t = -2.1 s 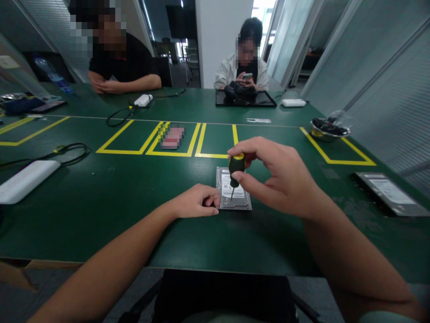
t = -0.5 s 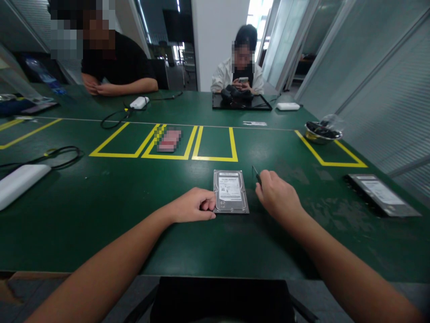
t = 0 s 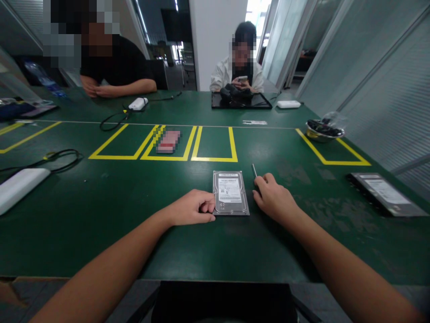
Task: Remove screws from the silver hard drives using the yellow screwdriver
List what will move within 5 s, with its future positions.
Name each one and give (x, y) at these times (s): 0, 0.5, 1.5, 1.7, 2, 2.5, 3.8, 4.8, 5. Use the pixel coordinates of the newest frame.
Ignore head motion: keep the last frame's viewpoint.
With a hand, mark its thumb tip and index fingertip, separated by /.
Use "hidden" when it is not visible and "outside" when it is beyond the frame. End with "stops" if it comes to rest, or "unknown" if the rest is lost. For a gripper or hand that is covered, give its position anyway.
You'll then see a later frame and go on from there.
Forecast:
right hand: (256, 190)/(257, 185) (255, 190)/(257, 185) (343, 178)/(343, 182) (347, 178)/(344, 181) (350, 176)/(345, 180) (349, 176)/(346, 181) (354, 181)/(351, 183) (350, 180)/(356, 184) (350, 180)/(355, 184)

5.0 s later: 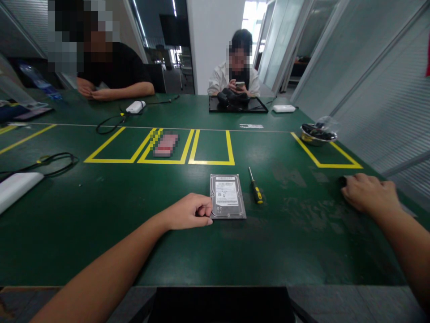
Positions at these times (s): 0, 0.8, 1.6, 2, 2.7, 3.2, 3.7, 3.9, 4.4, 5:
tiny metal screw: hidden hidden hidden hidden (247, 194) (240, 185) hidden hidden hidden hidden
left hand: (210, 223)/(206, 218) (210, 223)/(205, 217) (226, 212)/(221, 208) (236, 212)/(233, 208) (244, 196)/(246, 196) (234, 190)/(239, 187) (238, 196)/(239, 196) (245, 206)/(245, 205) (248, 214)/(245, 217) (247, 215)/(245, 218)
right hand: (342, 183)/(347, 187) (254, 191)/(257, 200) (237, 205)/(237, 211) (238, 207)/(238, 214) (249, 194)/(249, 201) (247, 198)/(237, 189) (254, 188)/(249, 189) (255, 188)/(249, 190) (253, 191)/(248, 193) (254, 190)/(254, 193)

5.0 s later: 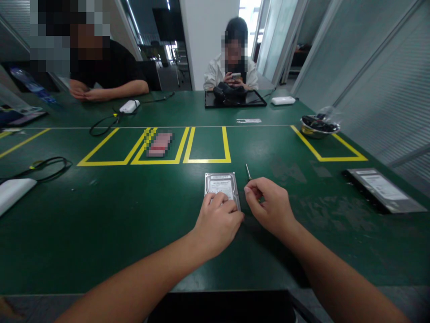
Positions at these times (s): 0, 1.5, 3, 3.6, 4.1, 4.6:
yellow and black screwdriver: (251, 180) (281, 169) (261, 193) (257, 211) (253, 220) (254, 219)
right hand: (248, 190)/(247, 193) (303, 152)/(291, 157) (262, 184)/(255, 179) (261, 210)/(256, 195) (264, 217)/(254, 203) (265, 214)/(255, 199)

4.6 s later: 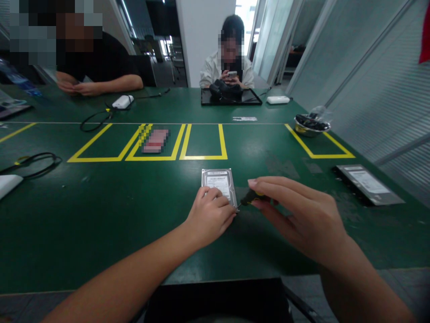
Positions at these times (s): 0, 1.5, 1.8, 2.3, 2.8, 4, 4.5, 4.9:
yellow and black screwdriver: (249, 197) (267, 181) (268, 180) (269, 179) (269, 179) stops
left hand: (235, 213)/(233, 213) (245, 210)/(243, 213) (246, 210)/(244, 212) (247, 212)/(243, 215) (249, 215)/(245, 212) (242, 217)/(245, 217) (240, 211)/(241, 210) (235, 213)/(240, 215)
right hand: (260, 203)/(250, 189) (263, 182)/(261, 172) (264, 181)/(263, 171) (264, 180)/(263, 170) (265, 180)/(264, 170) (267, 181)/(268, 170) stops

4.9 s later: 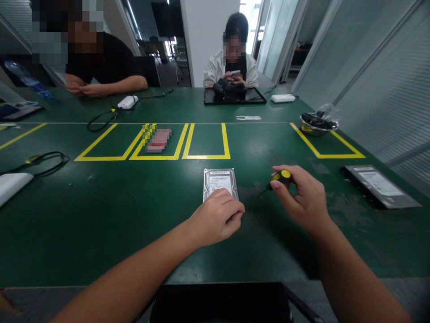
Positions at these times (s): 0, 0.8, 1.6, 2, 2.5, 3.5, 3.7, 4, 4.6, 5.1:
yellow and black screwdriver: (277, 179) (277, 180) (278, 181) (278, 181) (278, 181) (276, 185) (276, 185) (273, 185) (270, 188) (270, 188)

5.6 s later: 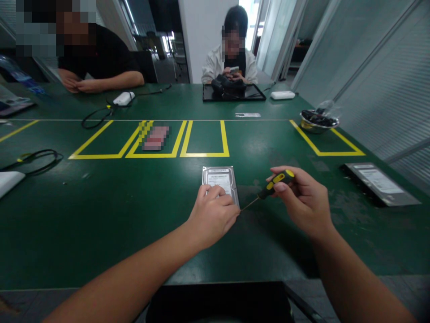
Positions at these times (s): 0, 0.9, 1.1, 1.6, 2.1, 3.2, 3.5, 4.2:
yellow and black screwdriver: (270, 188) (270, 188) (269, 185) (269, 186) (270, 186) (264, 192) (260, 196) (256, 203)
right hand: (274, 183)/(272, 171) (272, 184)/(278, 167) (280, 180)/(279, 161) (278, 178)/(278, 163) (277, 181)/(279, 165) (270, 197)/(262, 175) (267, 198)/(257, 180) (265, 204)/(253, 211)

